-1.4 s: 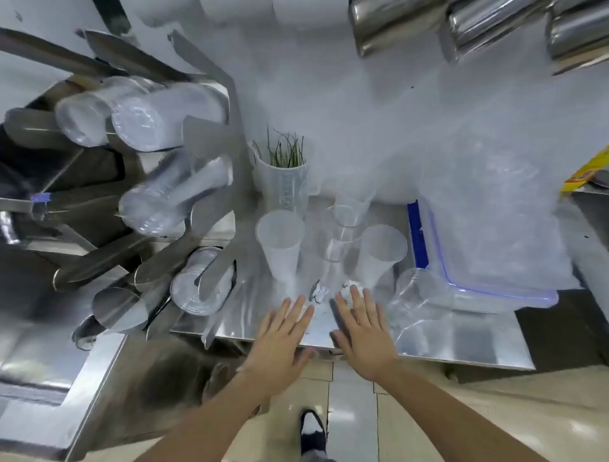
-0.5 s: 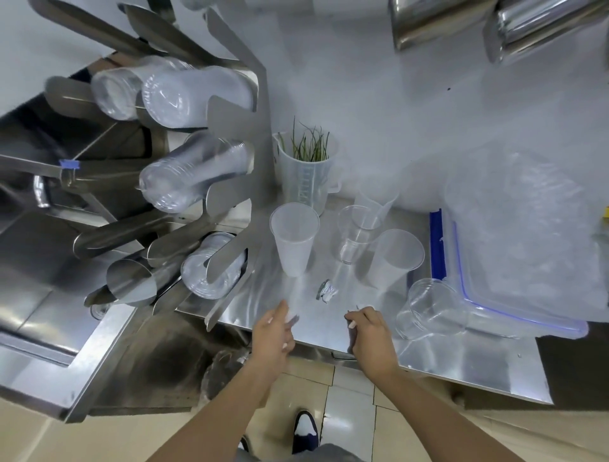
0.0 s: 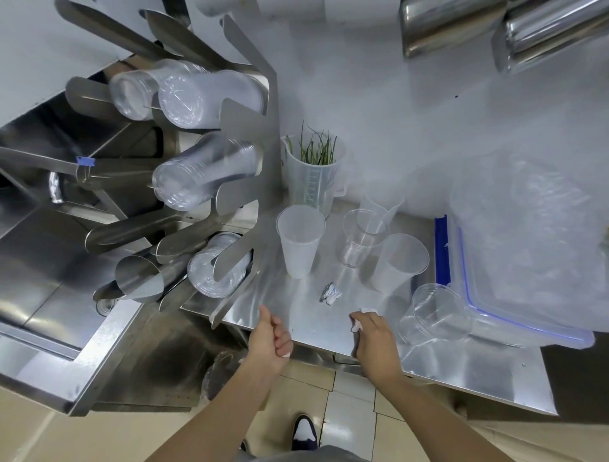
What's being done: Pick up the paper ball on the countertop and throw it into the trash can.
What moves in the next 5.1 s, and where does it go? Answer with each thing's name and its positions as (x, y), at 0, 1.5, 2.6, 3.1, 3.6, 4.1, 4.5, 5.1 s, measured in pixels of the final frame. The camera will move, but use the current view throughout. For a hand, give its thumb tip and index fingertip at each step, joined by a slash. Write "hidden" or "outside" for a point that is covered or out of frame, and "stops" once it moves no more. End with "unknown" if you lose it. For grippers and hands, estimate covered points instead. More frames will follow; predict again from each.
crumpled paper ball with dark marks: (330, 294) (330, 294) (269, 357) (214, 391) (232, 402) (227, 386) hidden hidden
white paper ball: (358, 324) hidden (216, 395) (163, 433) (208, 428) (215, 405) (208, 383) hidden
white paper ball: (285, 353) hidden (225, 409) (172, 441) (203, 439) (216, 410) (209, 388) hidden
left hand: (266, 304)/(279, 321) (283, 300)/(304, 305) (207, 372)/(219, 378) (153, 411)/(167, 409) (201, 430)/(198, 418) (202, 396)/(206, 398) (203, 402)/(213, 396) (196, 407)/(197, 398)
right hand: (367, 348)/(353, 324) (280, 340)/(277, 307) (259, 354)/(262, 357) (210, 394)/(209, 386) (229, 405)/(227, 399) (221, 386)/(225, 386) (231, 396)/(230, 391) (210, 404)/(222, 377)

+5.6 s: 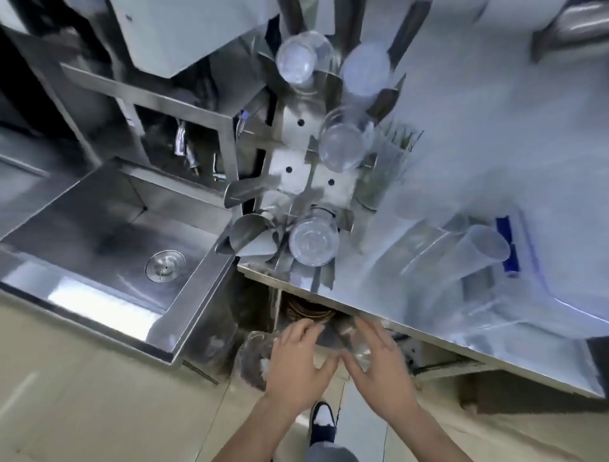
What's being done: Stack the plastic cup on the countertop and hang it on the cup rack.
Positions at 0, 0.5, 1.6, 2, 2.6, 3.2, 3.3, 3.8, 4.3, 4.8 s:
frosted plastic cup: (385, 233) (385, 233) (376, 223) (376, 219) (413, 230) (455, 259) (462, 268) (463, 233) (447, 218) (373, 181)
frosted plastic cup: (471, 254) (471, 254) (479, 248) (486, 246) (537, 188) (495, 233) (500, 242) (498, 218) (476, 201) (407, 150)
left hand: (339, 351)/(326, 325) (410, 319)/(392, 289) (421, 233)/(385, 203) (421, 228)/(386, 205) (455, 243)/(433, 203) (511, 247)/(488, 218) (536, 236)/(503, 228) (517, 242)/(492, 197) (488, 231)/(458, 178) (404, 209)/(361, 171)
right hand: (343, 350)/(353, 318) (417, 322)/(433, 295) (473, 249)/(507, 220) (485, 246)/(518, 215) (591, 202)/outside (576, 223)/(550, 172) (584, 218)/(539, 175) (551, 220)/(542, 170) (524, 201)/(537, 132) (503, 94)/(475, 54)

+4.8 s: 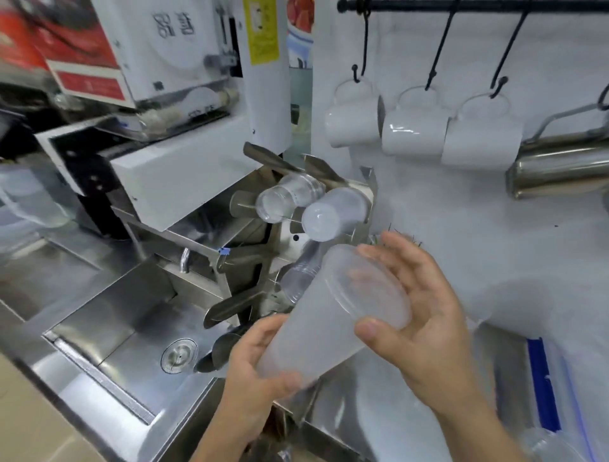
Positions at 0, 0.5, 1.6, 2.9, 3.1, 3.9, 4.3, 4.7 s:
frosted plastic cup: (325, 322) (252, 292) (266, 252) (279, 215) (289, 215) (320, 206) (320, 217) (321, 216)
frosted plastic cup: (341, 307) (269, 280) (282, 243) (295, 215) (304, 215) (328, 207) stops
left hand: (311, 388)/(303, 320) (205, 338)/(228, 305) (216, 281)/(242, 258) (227, 223)/(238, 210) (250, 223)/(251, 207) (292, 220)/(287, 205) (289, 232)/(286, 220) (290, 264)/(333, 257)
right hand: (357, 313)/(379, 238) (291, 268)/(311, 214) (322, 242)/(344, 180) (327, 236)/(349, 184) (331, 235)/(351, 191) (330, 240)/(343, 200) (334, 241)/(343, 206) (382, 287)/(401, 238)

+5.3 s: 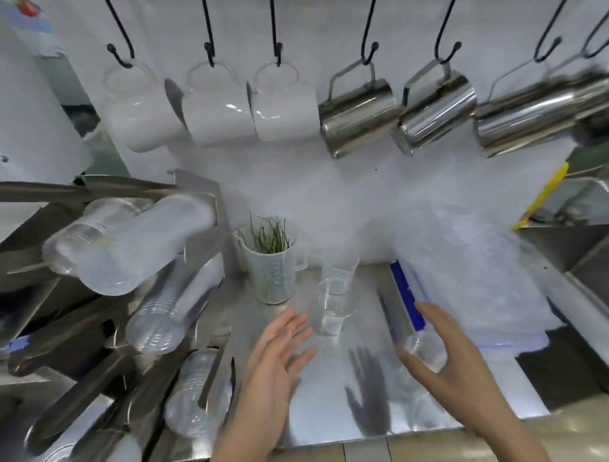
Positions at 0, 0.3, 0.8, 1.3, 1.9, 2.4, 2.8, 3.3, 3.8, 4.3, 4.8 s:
clear plastic cup: (334, 307) (334, 307) (333, 298) (342, 298) (344, 337) (356, 358) (339, 428) (193, 430) outside (46, 454) (70, 427)
clear plastic cup: (422, 354) (422, 354) (422, 354) (428, 355) (424, 314) (380, 342) (340, 401) (198, 423) outside (48, 441) (71, 412)
left hand: (290, 335)/(297, 313) (327, 331)/(306, 304) (355, 316)/(311, 279) (364, 316)/(331, 283) (367, 364)/(334, 309) (371, 392)/(343, 330) (332, 362)/(344, 349) outside/(200, 383) outside/(70, 436) outside/(56, 426) outside/(68, 410)
right hand: (399, 357)/(412, 304) (424, 375)/(438, 322) (418, 385)/(436, 324) (417, 382)/(432, 324) (421, 347)/(440, 282) (397, 381)/(388, 287) (361, 381)/(318, 316) outside/(212, 354) outside/(108, 371) (121, 379)/(124, 332) (159, 335)/(150, 300)

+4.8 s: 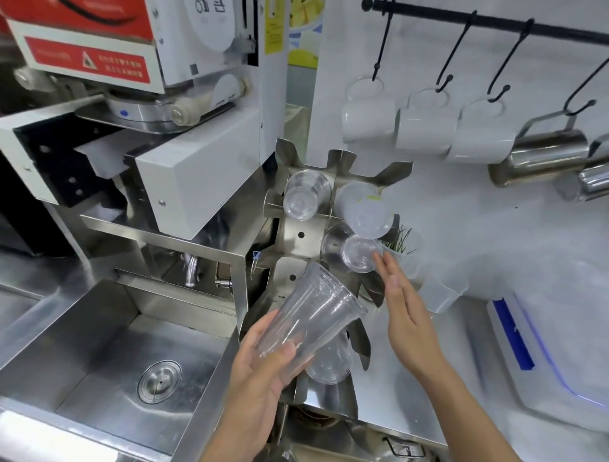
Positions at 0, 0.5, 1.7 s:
clear plastic cup: (304, 322) (334, 294) (352, 272)
clear plastic cup: (315, 311) (341, 282) (353, 262)
left hand: (304, 358)/(287, 313) (337, 344)/(306, 296) (348, 299)/(334, 273)
right hand: (390, 276)/(374, 250) (405, 271)/(379, 251) (375, 285)/(373, 279)

